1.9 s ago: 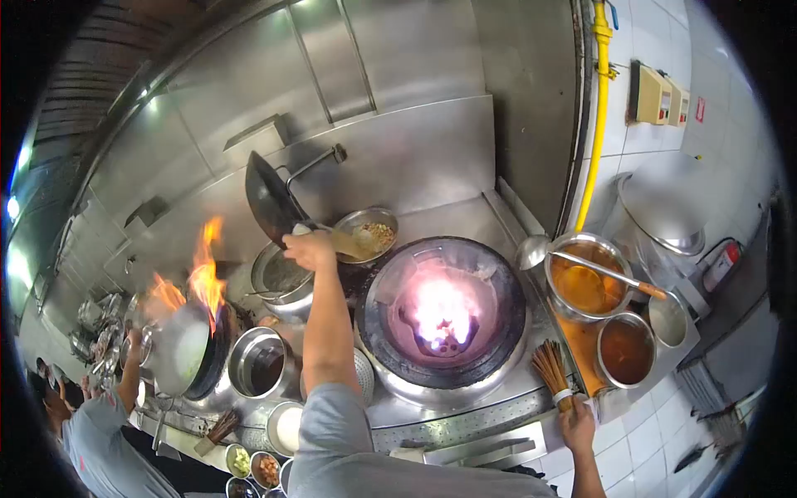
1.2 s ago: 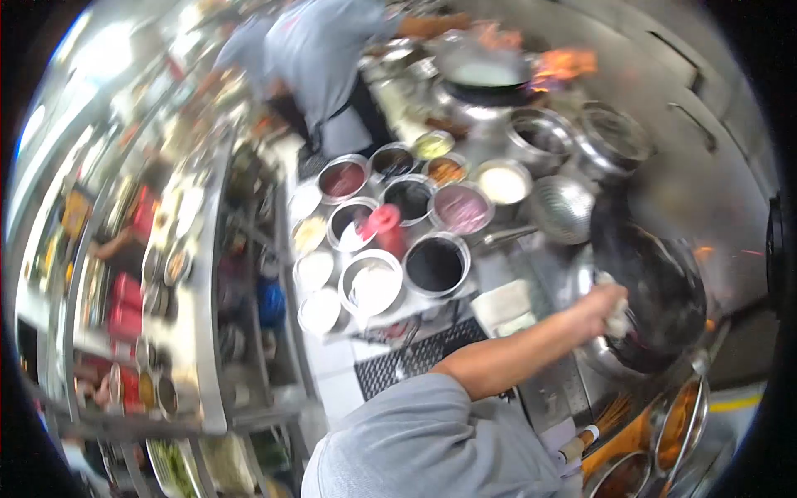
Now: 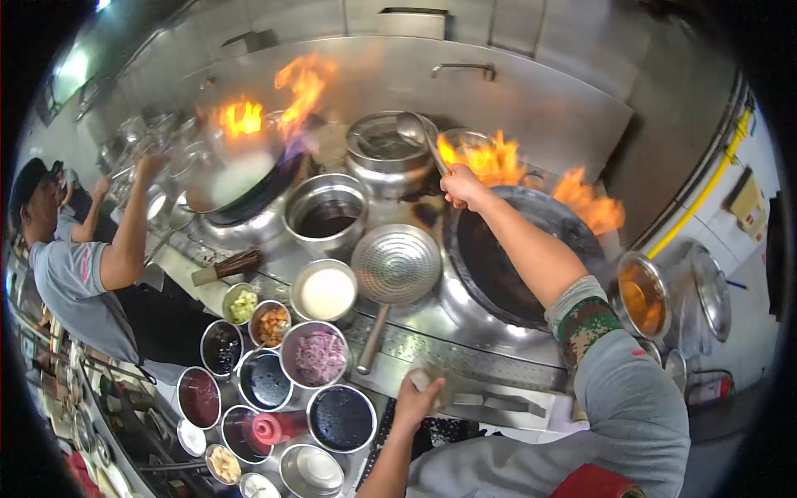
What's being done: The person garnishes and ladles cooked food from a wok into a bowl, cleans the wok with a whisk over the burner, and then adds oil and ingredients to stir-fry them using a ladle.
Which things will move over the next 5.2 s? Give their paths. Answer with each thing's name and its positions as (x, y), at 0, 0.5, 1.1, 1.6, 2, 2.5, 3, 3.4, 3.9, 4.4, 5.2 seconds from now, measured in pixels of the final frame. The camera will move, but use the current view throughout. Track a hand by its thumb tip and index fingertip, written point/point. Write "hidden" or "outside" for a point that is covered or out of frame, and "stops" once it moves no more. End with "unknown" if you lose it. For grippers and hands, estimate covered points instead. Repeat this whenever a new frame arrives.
bamboo wok whisk: (587, 386) (587, 386) (587, 386) (587, 386) (587, 386) (568, 346) (542, 298) (517, 257) (548, 237) (552, 263) (537, 249)
long steel ladle with wooden grip: (436, 156) (478, 151) (618, 252) (666, 290) (655, 306) hidden hidden hidden (662, 283) stops
left hand: (443, 383)/(429, 373) (443, 383)/(424, 375) (575, 343)/(565, 328) (584, 337)/(576, 339) (587, 373)/(590, 342) (486, 476)/(476, 458) (457, 478)/(443, 465) (490, 471)/(480, 455) (522, 443)/(520, 427) (492, 445)/(490, 431) (513, 419)/(510, 405)
right hand: (444, 182)/(444, 178) (515, 149)/(511, 152) (659, 281)/(651, 273) (674, 353)/(679, 327) (660, 358)/(663, 341) (592, 388)/(595, 381) (541, 243)/(544, 235) (541, 271)/(539, 260) (566, 260)/(564, 255) (579, 272)/(577, 268) (564, 271)/(563, 266)

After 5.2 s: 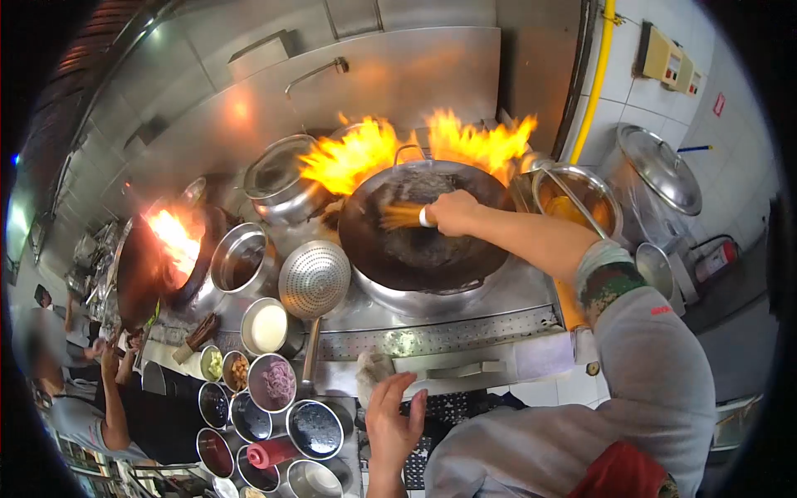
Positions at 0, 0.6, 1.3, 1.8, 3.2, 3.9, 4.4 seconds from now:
black wok: (427, 227) (427, 227) (429, 222) (403, 171) (463, 218) (468, 218) outside
bamboo wok whisk: (413, 217) (452, 190) (508, 121) (537, 281) (537, 311) stops
long steel ladle with wooden grip: (575, 202) (575, 202) (575, 202) (575, 202) (629, 234) (586, 230) (500, 219)
left hand: (417, 395)/(406, 382) (448, 336)/(437, 318) (486, 287)/(470, 295) (380, 173)/(354, 187) (462, 303)/(444, 305) (469, 296)/(458, 287) (407, 416)/(394, 412)
right hand: (453, 224)/(452, 220) (482, 202)/(481, 198) (549, 146)/(544, 130) (571, 322)/(571, 301) (628, 281)/(626, 254) (607, 282)/(595, 257) (518, 250)/(511, 225)

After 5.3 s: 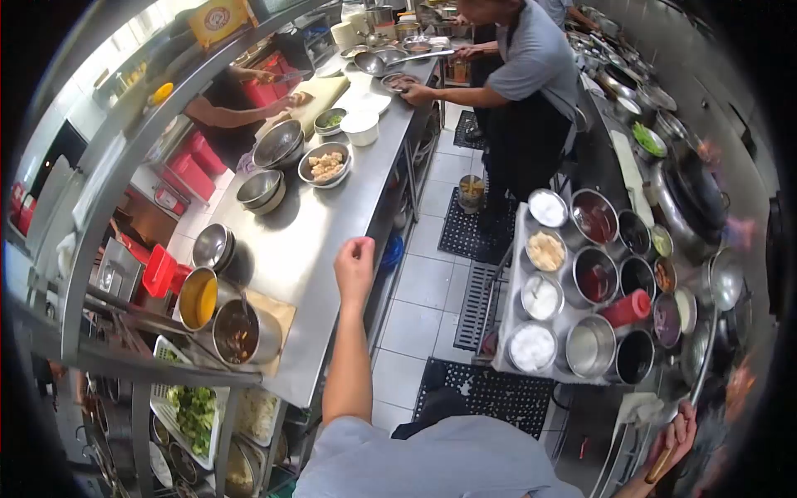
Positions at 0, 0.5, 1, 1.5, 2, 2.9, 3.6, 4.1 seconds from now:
long steel ladle with wooden grip: (700, 380) (652, 318) (626, 288) (607, 275) (624, 269) (727, 394) (683, 494) hidden
shallow steel bowl: (325, 166) (324, 164) (316, 179) (314, 167) (433, 174) (703, 302) (720, 425) hidden
left hand: (369, 241)/(369, 243) (317, 178)/(319, 185) (301, 192)/(304, 195) (295, 187)/(295, 189) (397, 181)/(390, 183) (689, 279)/(687, 280) (722, 406)/(721, 403) (725, 431)/(727, 427)
right hand: (694, 415)/(690, 413) (656, 365)/(654, 348) (622, 321)/(627, 303) (603, 299)/(612, 286) (639, 290)/(636, 282) unknown

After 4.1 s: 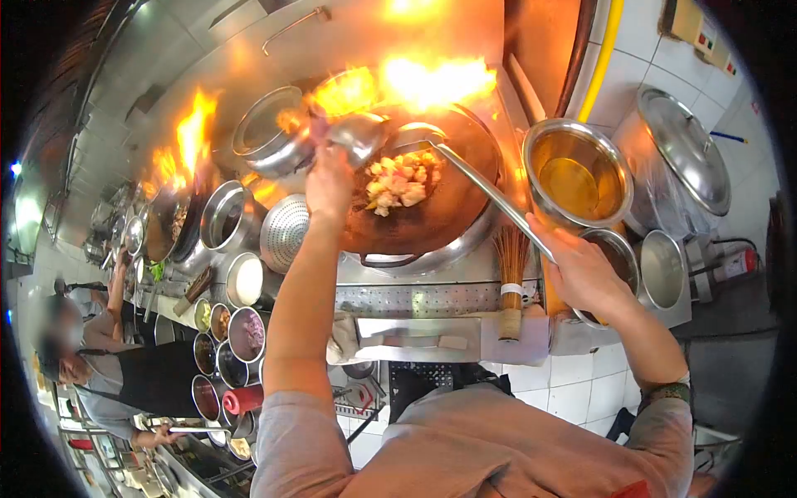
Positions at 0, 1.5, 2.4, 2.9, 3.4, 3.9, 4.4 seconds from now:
long steel ladle with wooden grip: (488, 193) hidden (387, 216) hidden hidden hidden hidden
shallow steel bowl: (352, 141) outside stops
left hand: (344, 163)/(340, 156) outside outside outside outside stops
right hand: (558, 266)/(535, 218) outside/(287, 489) (228, 318)/(228, 314) (226, 312)/(227, 309) (233, 306)/(232, 303) (229, 301)/(231, 297) (233, 302)/(232, 296)

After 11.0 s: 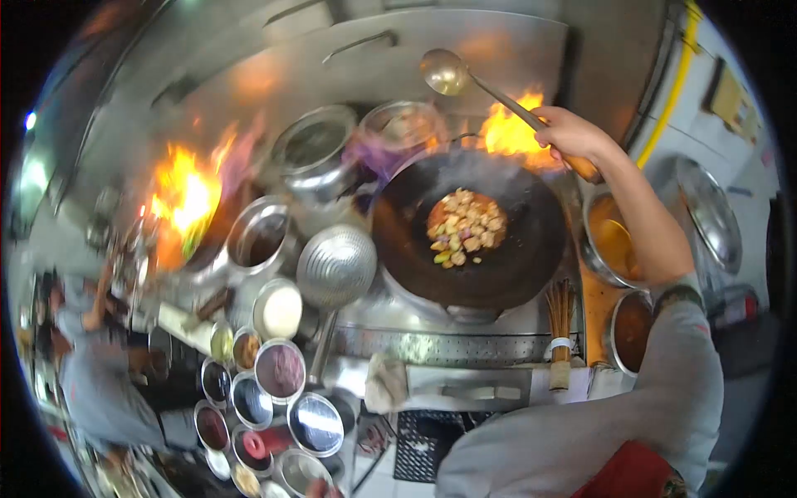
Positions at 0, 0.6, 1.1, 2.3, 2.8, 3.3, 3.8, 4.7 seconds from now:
long steel ladle with wooden grip: hidden (314, 342) (326, 357) (321, 370) (325, 373) (328, 371) (321, 371) (555, 250)

